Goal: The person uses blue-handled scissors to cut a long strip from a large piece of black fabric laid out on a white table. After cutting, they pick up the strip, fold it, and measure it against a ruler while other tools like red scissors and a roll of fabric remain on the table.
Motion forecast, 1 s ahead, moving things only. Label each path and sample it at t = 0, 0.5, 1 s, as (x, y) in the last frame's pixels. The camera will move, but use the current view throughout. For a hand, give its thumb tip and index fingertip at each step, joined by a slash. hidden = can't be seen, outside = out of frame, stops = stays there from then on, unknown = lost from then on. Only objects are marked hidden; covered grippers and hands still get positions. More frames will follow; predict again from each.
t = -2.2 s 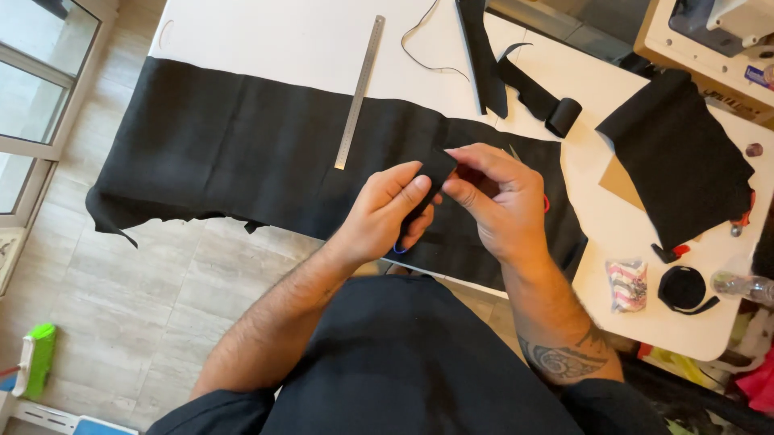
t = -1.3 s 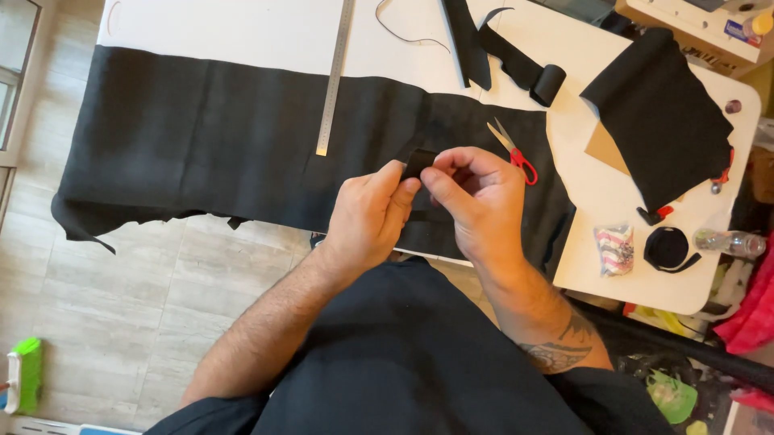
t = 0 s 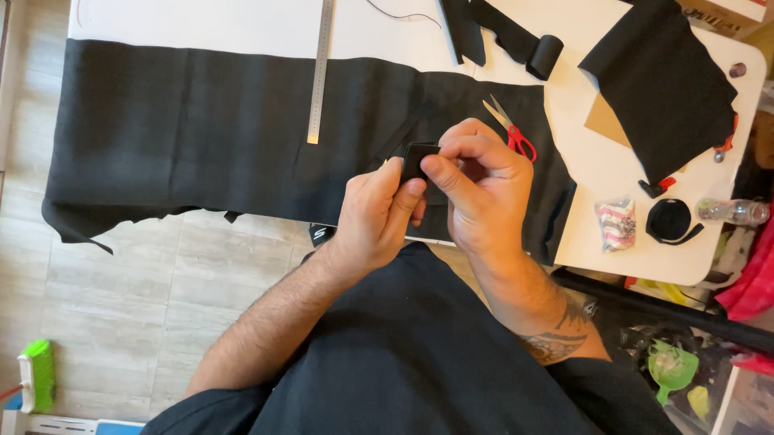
long black fabric strip: (418, 160) (419, 155) (477, 122)
left hand: (418, 176)/(414, 209) (419, 172)/(417, 217) (431, 198)/(430, 216)
right hand: (423, 156)/(441, 163) (422, 148)/(414, 159) (547, 27)/(539, 57)

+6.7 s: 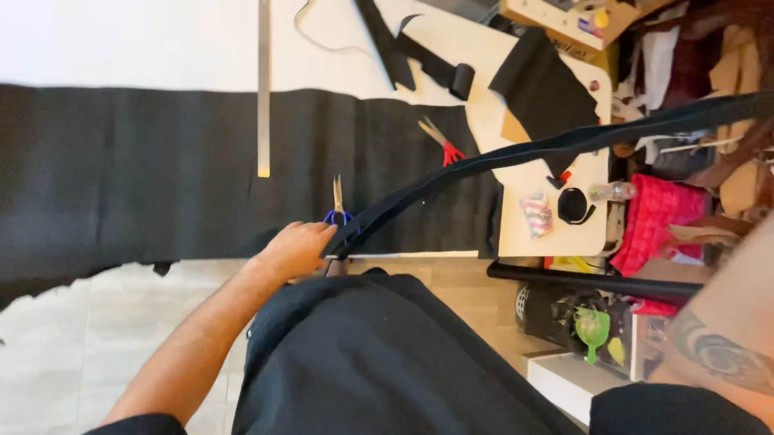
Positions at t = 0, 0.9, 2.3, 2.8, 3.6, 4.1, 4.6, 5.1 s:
long black fabric strip: (520, 152) (490, 139) (460, 196) (382, 231) (397, 197) (346, 229) (327, 221) (328, 215)
left hand: (327, 266)/(338, 226) (484, 156)/(473, 187) (381, 232)/(365, 253) (371, 232)/(356, 256) (282, 225)/(265, 246) (297, 235)/(277, 246) (307, 226)/(288, 238) (323, 195)/(323, 206)
right hand: (748, 109)/(738, 96) (500, 145)/(493, 144) (576, 136)/(584, 130) (383, 245)/(383, 214) (500, 185)/(513, 179) (416, 249)/(413, 208) (332, 240)/(347, 256) (336, 239)/(354, 270)

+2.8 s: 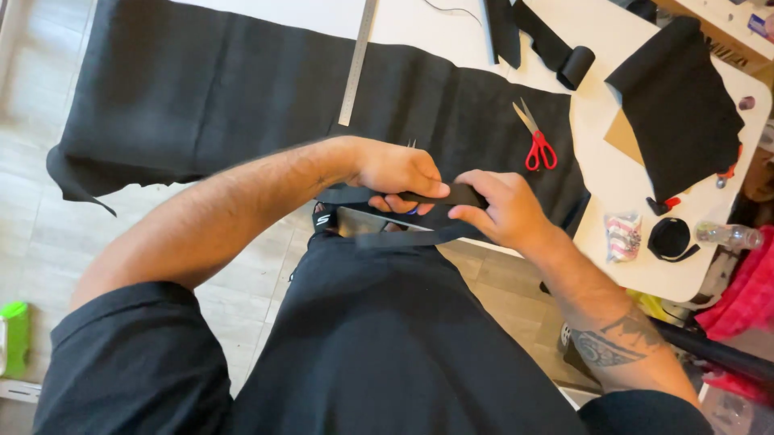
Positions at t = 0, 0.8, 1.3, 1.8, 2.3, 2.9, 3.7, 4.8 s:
long black fabric strip: (452, 197) (474, 170) (416, 186) (401, 171) (405, 162) (461, 153) (488, 158) (349, 163)
blue-handled scissors: (411, 193) (411, 193) (411, 193) (411, 193) (411, 193) hidden hidden (412, 155)
left hand: (441, 194)/(419, 214) (356, 167)/(335, 183) (367, 179)/(346, 186) (381, 170)/(360, 177) (408, 136)/(404, 148) (462, 156)/(459, 179) (489, 162)/(480, 189) (333, 178)/(336, 205)
right hand: (449, 213)/(456, 182) (592, 186)/(610, 183) (479, 229)/(488, 187) (400, 192)/(410, 213) (405, 190)/(414, 227) (485, 178)/(481, 150) (495, 152)/(496, 158) (419, 177)/(422, 177)

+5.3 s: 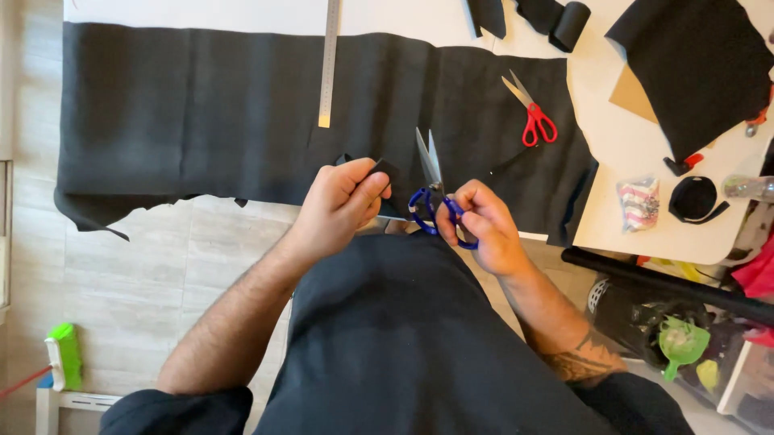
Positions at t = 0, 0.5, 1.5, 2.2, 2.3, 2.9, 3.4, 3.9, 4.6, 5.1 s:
long black fabric strip: (377, 169) (381, 190) (349, 180) (333, 184) (332, 183) (324, 182) (324, 179) (332, 167) (404, 185) (415, 205)
blue-handled scissors: (435, 193) (441, 196) (468, 228) (452, 225) (451, 225) (452, 221) (457, 220) (484, 163) (445, 176) (445, 176)
left hand: (383, 175)/(382, 202) (433, 201)/(425, 220) (405, 190)/(399, 219) (408, 190)/(398, 219) (408, 191)/(399, 219) (404, 189)/(398, 220) (407, 186)/(397, 216) (377, 173)/(376, 209) (400, 176)/(400, 215) (406, 198)/(394, 223)
right hand: (461, 210)/(464, 216) (466, 198)/(465, 201) (457, 281)/(455, 225) (444, 258)/(436, 223) (444, 255)/(436, 222) (441, 246)/(439, 225) (446, 240)/(448, 223) (473, 173)/(492, 158) (419, 200)/(427, 179) (417, 210)/(424, 197)

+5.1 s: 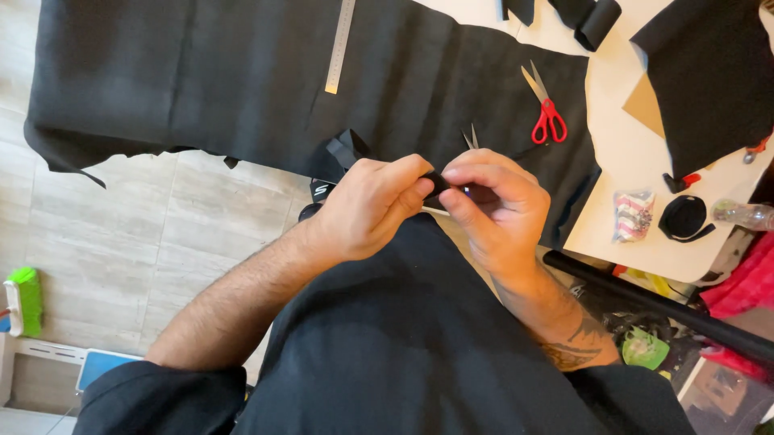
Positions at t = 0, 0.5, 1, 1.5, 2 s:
long black fabric strip: (435, 185) (458, 162) (511, 146) (523, 162) (506, 168)
left hand: (428, 175)/(410, 202) (437, 180)/(428, 210) (406, 191)/(397, 214) (379, 194)/(355, 216) (356, 195)/(337, 212)
right hand: (438, 190)/(445, 178) (494, 137)/(503, 133) (663, 89)/(672, 87) (735, 122)/(746, 133) (721, 130)/(726, 142)

